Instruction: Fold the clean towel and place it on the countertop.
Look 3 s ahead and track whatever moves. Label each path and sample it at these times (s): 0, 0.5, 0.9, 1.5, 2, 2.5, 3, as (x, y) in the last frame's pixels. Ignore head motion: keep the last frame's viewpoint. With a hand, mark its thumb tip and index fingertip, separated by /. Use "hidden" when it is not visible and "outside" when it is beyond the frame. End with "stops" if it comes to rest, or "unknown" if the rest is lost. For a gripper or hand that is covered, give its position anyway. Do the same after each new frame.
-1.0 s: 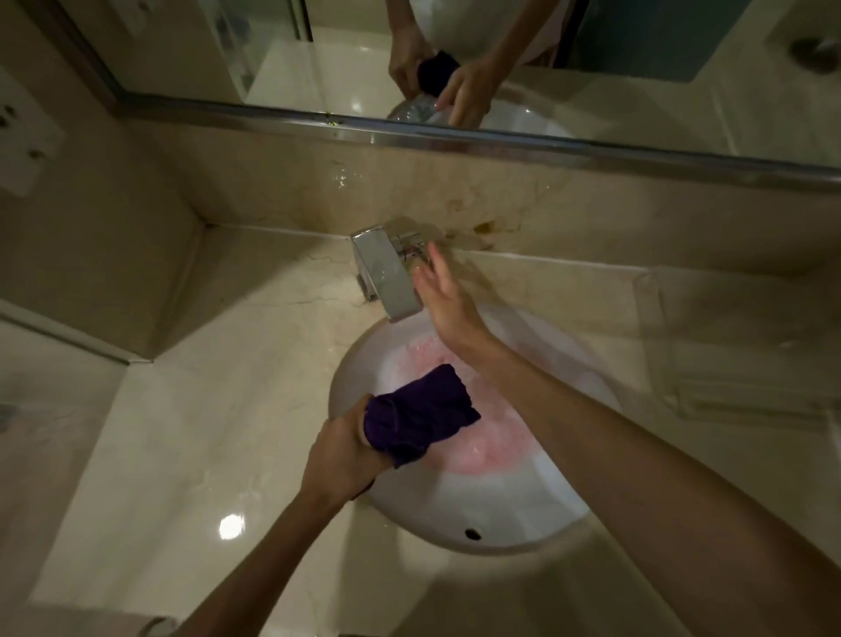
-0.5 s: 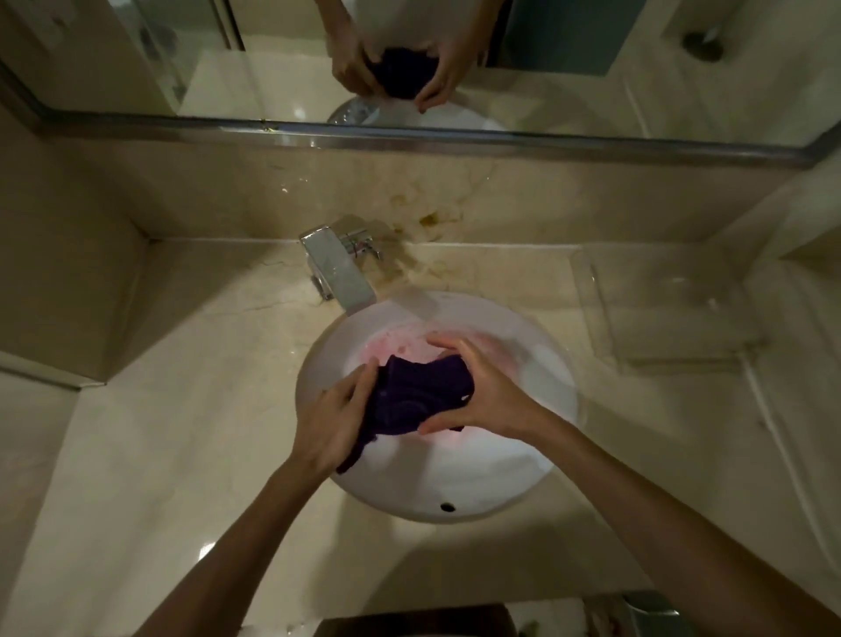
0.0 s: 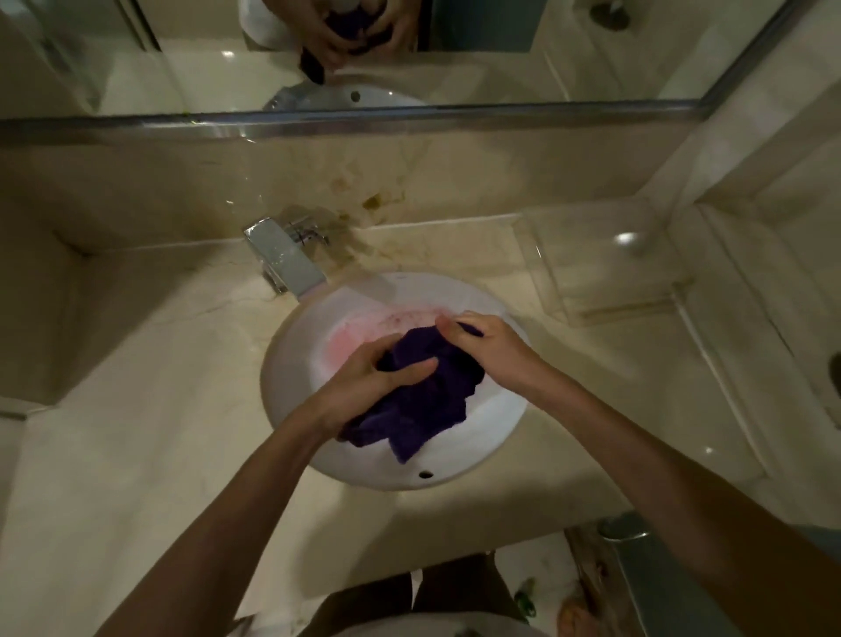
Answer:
purple towel: (420, 393) (499, 327) (557, 335) (640, 257) (614, 242) (622, 261) (626, 262)
left hand: (436, 364)/(437, 345) (495, 267)/(499, 276) (532, 293)/(515, 291) (624, 231)/(607, 230) (578, 192)/(582, 184) (618, 244)/(599, 223) (578, 286)/(572, 267)
right hand: (433, 314)/(430, 346) (501, 335)/(505, 296) (566, 328)/(567, 329) (689, 240)/(679, 225) (650, 204)/(657, 196) (635, 253)/(628, 234) (640, 289)/(635, 270)

